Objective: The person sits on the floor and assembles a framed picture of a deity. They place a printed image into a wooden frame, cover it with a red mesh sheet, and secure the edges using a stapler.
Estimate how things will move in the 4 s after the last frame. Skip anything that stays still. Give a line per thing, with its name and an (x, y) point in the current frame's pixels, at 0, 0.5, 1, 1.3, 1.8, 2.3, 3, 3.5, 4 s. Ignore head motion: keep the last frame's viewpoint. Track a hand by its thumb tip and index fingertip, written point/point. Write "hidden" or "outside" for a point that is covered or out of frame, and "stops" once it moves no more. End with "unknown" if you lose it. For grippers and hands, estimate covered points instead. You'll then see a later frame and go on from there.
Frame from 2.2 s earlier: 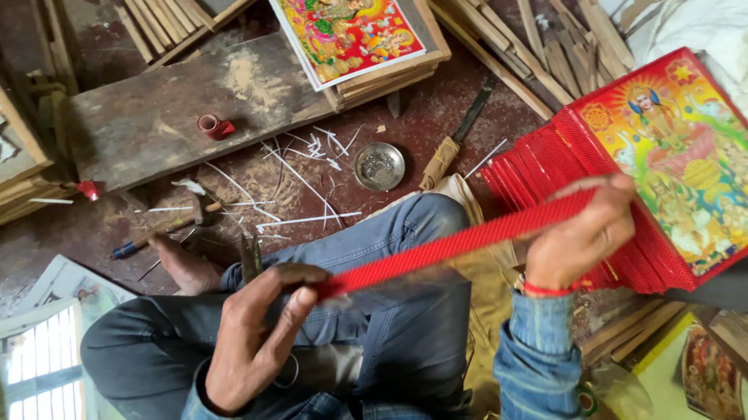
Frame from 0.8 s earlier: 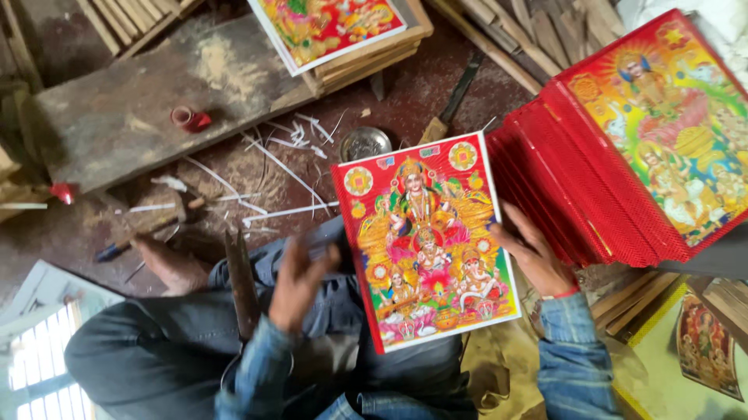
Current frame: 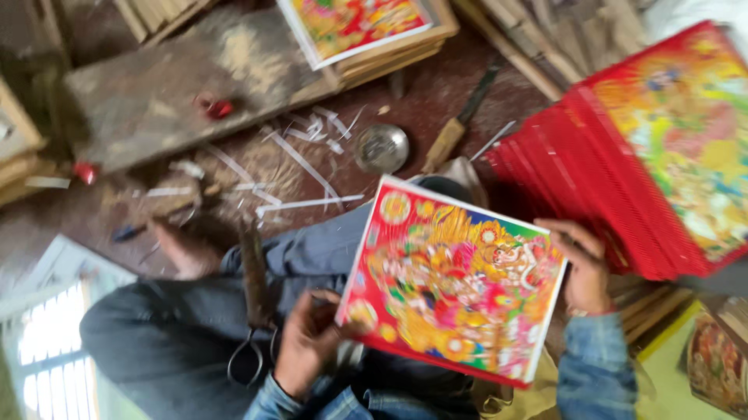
framed deity picture with red and white edges: (453, 280) (450, 283) (442, 285) (430, 284) (445, 280) (459, 287) stops
roll of red patterned tape: (212, 106) (212, 106) (212, 106) (212, 106) (212, 106) (212, 106) (229, 107) (278, 121) (412, 243)
left hand: (356, 324)/(340, 300) (362, 256)/(345, 220) (365, 226)/(372, 219) (359, 228)/(365, 224) (363, 224)/(371, 220) (283, 183)/(282, 167) (231, 120)/(230, 101) (275, 130)/(271, 126) (415, 272)/(415, 254)
right hand: (557, 238)/(542, 226) (556, 223)/(548, 203) (554, 225)/(548, 217) (549, 233)/(543, 229) (555, 227)/(543, 221) (600, 244)/(578, 234) (506, 312)/(506, 309) (522, 380)/(520, 368) (599, 326)/(612, 313)

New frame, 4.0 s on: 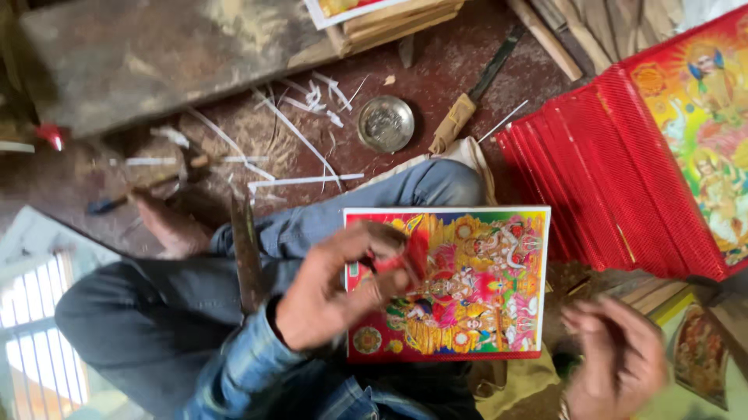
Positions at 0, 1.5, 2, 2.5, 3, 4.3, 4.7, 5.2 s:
roll of red patterned tape: (397, 257) (327, 218) (311, 203) (316, 203) (321, 205) (328, 204) (327, 202) (318, 203)
left hand: (400, 284)/(399, 265) (338, 240)/(338, 226) (340, 214)/(316, 199) (342, 217)/(316, 203) (348, 219)/(320, 202) (352, 216)/(325, 204) (350, 218)/(327, 205) (349, 213)/(321, 201)
right hand: (582, 325)/(595, 311) (551, 216)/(606, 192) (553, 205)/(623, 164) (553, 207)/(640, 161) (549, 206)/(639, 166) (554, 211)/(543, 220) (552, 210)/(546, 217) (551, 208)/(547, 225)

